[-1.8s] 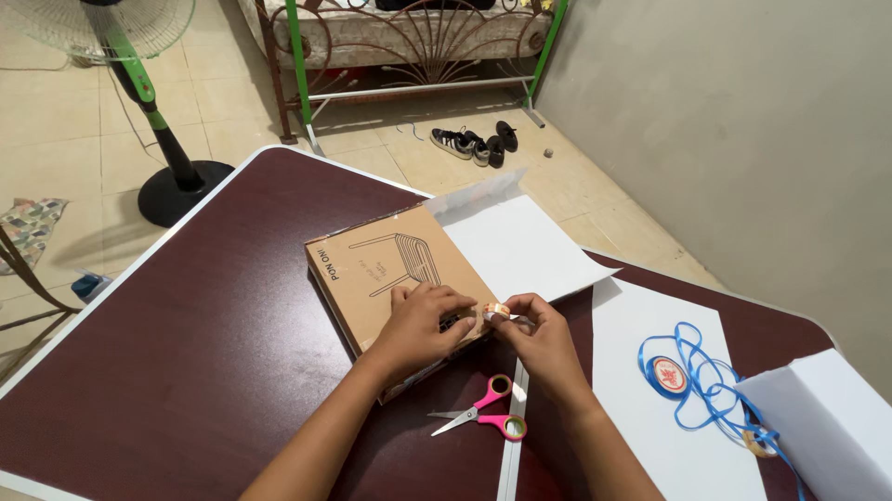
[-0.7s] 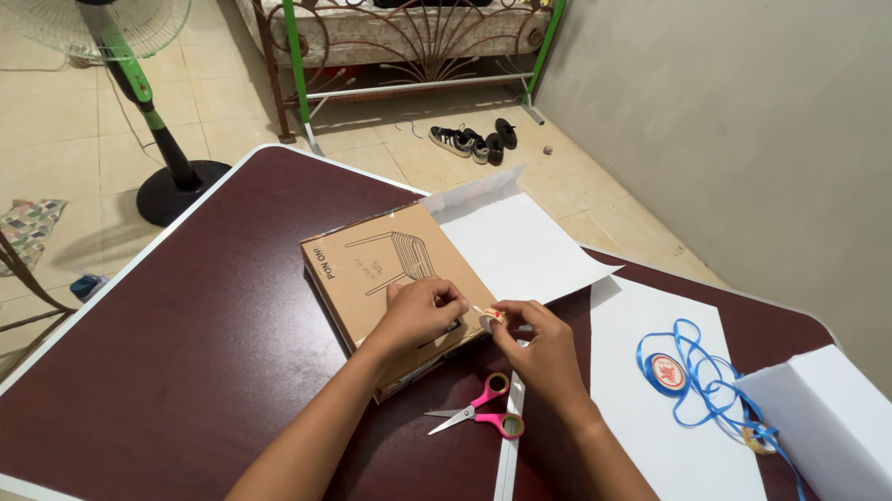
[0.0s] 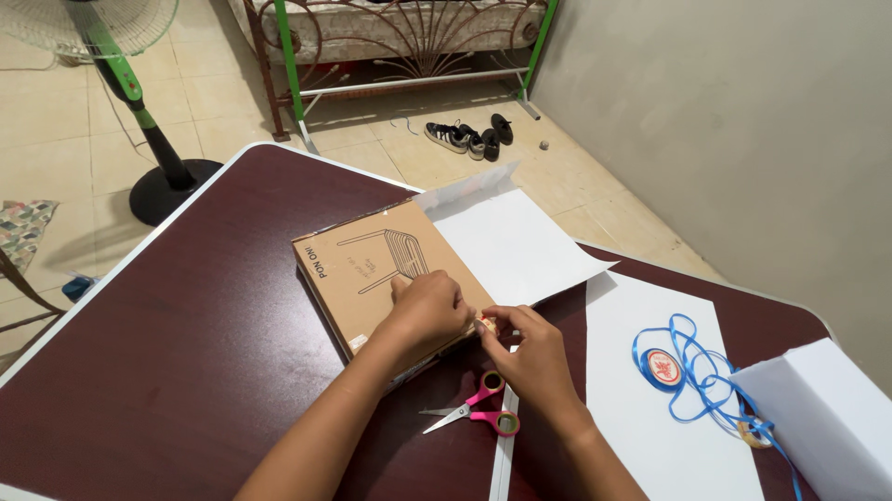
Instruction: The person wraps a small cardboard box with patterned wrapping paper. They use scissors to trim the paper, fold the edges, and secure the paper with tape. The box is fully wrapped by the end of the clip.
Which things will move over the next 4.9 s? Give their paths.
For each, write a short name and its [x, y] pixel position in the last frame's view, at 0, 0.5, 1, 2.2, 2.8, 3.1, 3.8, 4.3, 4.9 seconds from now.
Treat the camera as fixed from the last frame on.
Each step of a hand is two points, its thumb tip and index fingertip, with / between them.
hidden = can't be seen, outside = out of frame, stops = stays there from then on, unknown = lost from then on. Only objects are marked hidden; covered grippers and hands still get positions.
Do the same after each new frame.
small clear tape roll: [486, 324] [481, 322] [482, 322] [480, 331] [482, 341] stops
left hand: [469, 311]/[451, 319] [463, 312]/[451, 303] [471, 371]/[468, 314] [465, 335]/[459, 325] [465, 335]/[459, 326] [463, 336]/[460, 326] [462, 332]/[459, 328] [452, 342]/[461, 328] [466, 334]/[460, 329]
right hand: [482, 326]/[484, 313] [477, 322]/[486, 309] [479, 320]/[487, 308] [478, 329]/[484, 321] [485, 347]/[488, 337] [480, 353]/[487, 344] [478, 355]/[484, 345] [480, 354]/[483, 333] [478, 354]/[480, 332]

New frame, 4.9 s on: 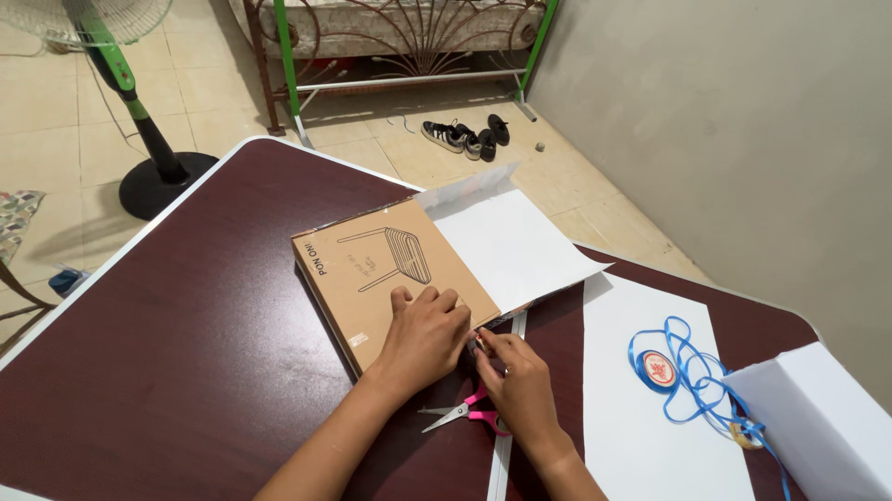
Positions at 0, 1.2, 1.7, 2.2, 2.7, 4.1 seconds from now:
pink-handled scissors: [471, 406] [471, 406] [471, 406] [471, 406] [474, 402] [502, 414]
small clear tape roll: [479, 344] [479, 346] [481, 348] [483, 346] [468, 348] [442, 346]
left hand: [467, 332]/[461, 326] [449, 327]/[479, 307] [470, 344]/[469, 331] [475, 322]/[472, 325] [463, 330]/[459, 335] [450, 363]/[438, 356]
right hand: [478, 352]/[481, 330] [479, 360]/[484, 337] [481, 363]/[491, 343] [483, 363]/[491, 344] [488, 388]/[491, 383] [526, 424]/[526, 399]

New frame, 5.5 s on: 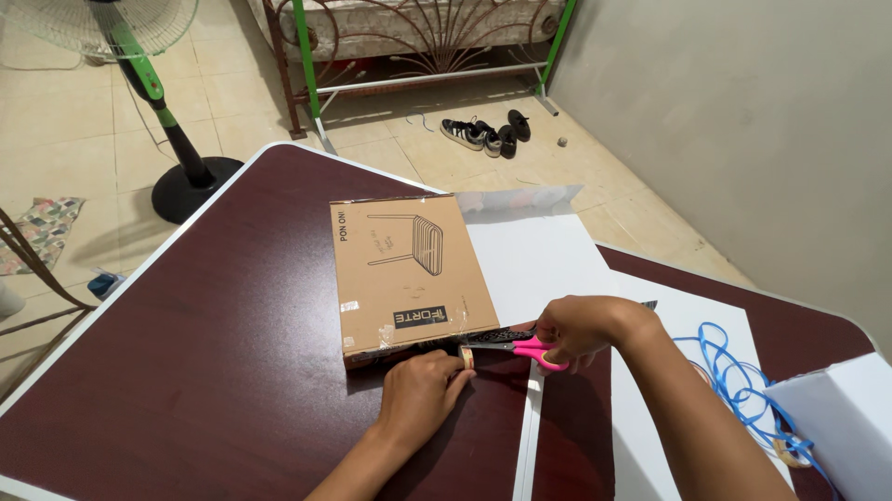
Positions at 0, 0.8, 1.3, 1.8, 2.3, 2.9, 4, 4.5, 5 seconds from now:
patterned wrapping paper: [535, 260] [535, 260] [535, 260] [535, 260] [535, 260] [535, 260] [556, 276] stops
pink-handled scissors: [524, 348] [523, 347] [533, 362] [529, 387] [527, 394] hidden [527, 418] stops
small clear tape roll: [467, 359] [467, 360] [467, 374] [466, 375] [489, 374] [523, 387] [537, 385] [567, 379] [567, 381]
left hand: [470, 373]/[463, 369] [470, 377]/[458, 377] [466, 389]/[457, 384] [469, 388]/[455, 382] [491, 394]/[480, 382] [505, 416]/[509, 388] [441, 352]/[430, 315] [434, 348]/[408, 296] [440, 347]/[410, 292]
right hand: [550, 360]/[562, 361] [549, 354]/[558, 351] [558, 378]/[574, 381] [560, 398]/[559, 389] [556, 402]/[551, 385] [514, 403]/[519, 369] [527, 400]/[542, 369] [558, 393]/[572, 363] [560, 395]/[573, 369]

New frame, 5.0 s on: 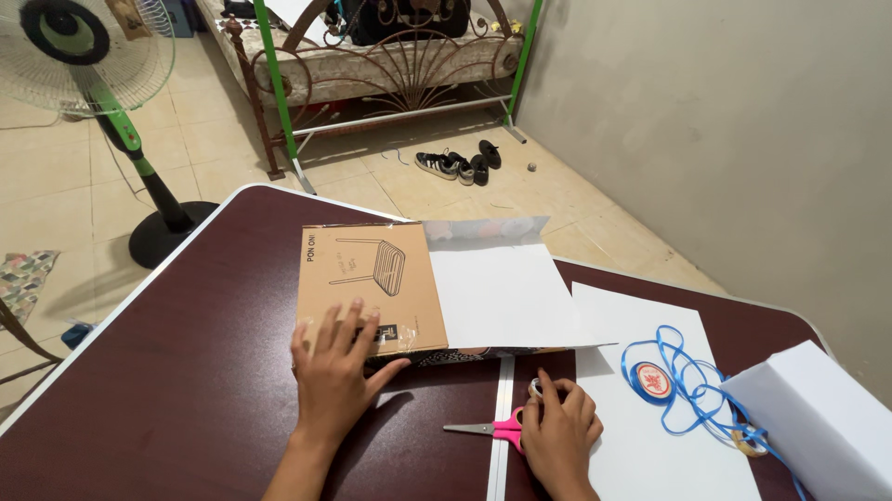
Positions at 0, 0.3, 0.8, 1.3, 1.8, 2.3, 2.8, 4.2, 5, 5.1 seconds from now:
brown cardboard box: [368, 294] [370, 296] [371, 295] [373, 298] [373, 298] [373, 297] [372, 298] [394, 325] [396, 331] [398, 331]
patterned wrapping paper: [502, 289] [501, 291] [501, 284] [500, 277] [475, 274] [515, 296] [520, 289] [466, 306] [462, 306] [462, 296]
left hand: [408, 366]/[377, 317] [399, 372]/[357, 314] [398, 371]/[357, 323] [400, 373]/[359, 324] [401, 375]/[359, 326] [400, 374]/[358, 325] [401, 372]/[358, 327] [438, 412]/[429, 405] [409, 368]/[406, 332] [405, 373]/[401, 330]
right hand: [531, 404]/[542, 378] [534, 387]/[564, 351] [522, 345]/[527, 325] [501, 345]/[499, 328] [478, 357]/[468, 332] [545, 326]/[615, 333] [548, 329]/[607, 322] [486, 387]/[476, 373] [473, 397]/[456, 373] [485, 374]/[467, 354]

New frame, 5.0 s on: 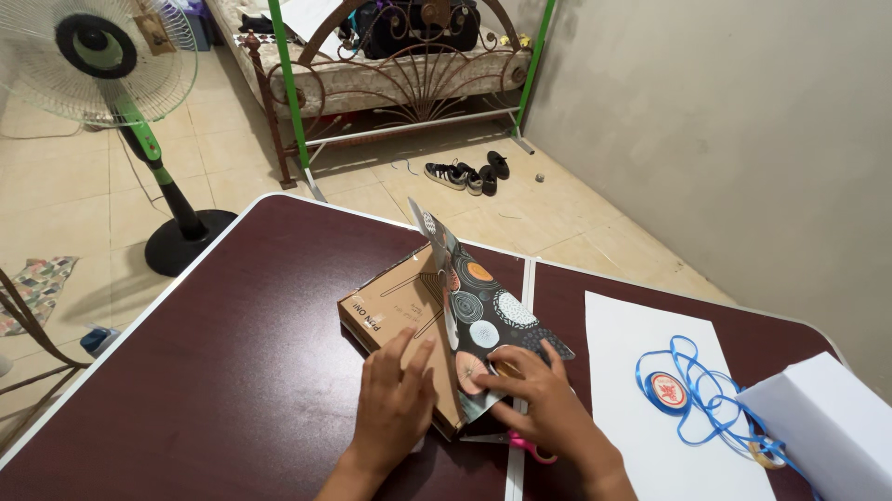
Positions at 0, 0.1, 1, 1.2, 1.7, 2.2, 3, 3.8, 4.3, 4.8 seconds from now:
brown cardboard box: [415, 338] [417, 339] [447, 333] [447, 333] [447, 354] [442, 367] stops
patterned wrapping paper: [484, 315] [484, 305] [556, 253] [560, 263] [518, 258] [480, 252] [464, 249] [471, 236] [470, 234] [431, 262]
left hand: [431, 376]/[430, 339] [428, 380]/[425, 337] [417, 336]/[381, 275] [412, 316]/[381, 264] [411, 352]/[371, 316] [398, 291]/[353, 277] [379, 263]/[376, 262] [371, 269]/[368, 261] [381, 261]/[389, 261] [363, 251]/[380, 265]
right hand: [494, 406]/[477, 382] [507, 383]/[490, 362] [584, 314]/[622, 291] [578, 328]/[620, 308] [566, 331]/[592, 315] [551, 308]/[551, 307] [542, 302]/[540, 298] [549, 317]/[540, 316] [540, 308]/[532, 303] [554, 311]/[537, 316]

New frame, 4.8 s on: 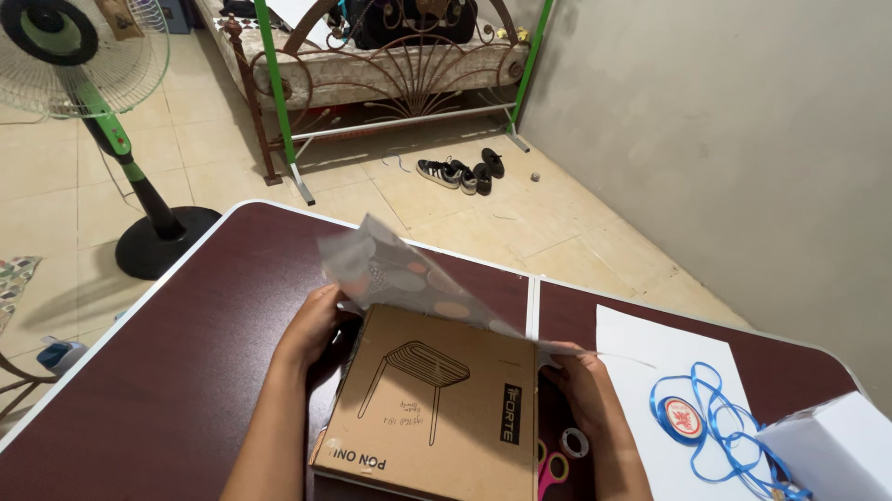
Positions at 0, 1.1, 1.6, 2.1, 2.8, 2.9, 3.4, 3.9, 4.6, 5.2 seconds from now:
brown cardboard box: [435, 398] [435, 398] [435, 398] [435, 398] [435, 398] [435, 398] [391, 477] [365, 473] [394, 448] [415, 457]
patterned wrapping paper: [425, 289] [430, 292] [469, 356] [436, 400] [438, 402] [438, 400] [426, 409] [401, 391] [416, 363] [455, 353]
small clear tape roll: [574, 443] [574, 443] [574, 443] [574, 443] [574, 443] [574, 443] [574, 443] [574, 443] [574, 443] [557, 464]
left hand: [349, 277]/[368, 291] [353, 321]/[362, 259] [325, 316]/[341, 303] [303, 384]/[324, 377] [320, 444]/[353, 405] [366, 463]/[377, 412] outside/[458, 470] [358, 484]/[403, 442] [411, 422]/[410, 412] [462, 380]/[453, 371]
right hand: [560, 345]/[541, 349] [691, 393]/[593, 324] [589, 418]/[574, 396] [579, 488]/[548, 455] outside/[529, 479] outside/[528, 484] outside/[522, 498] [556, 485]/[586, 415] [558, 447]/[576, 405] [542, 459]/[557, 417]

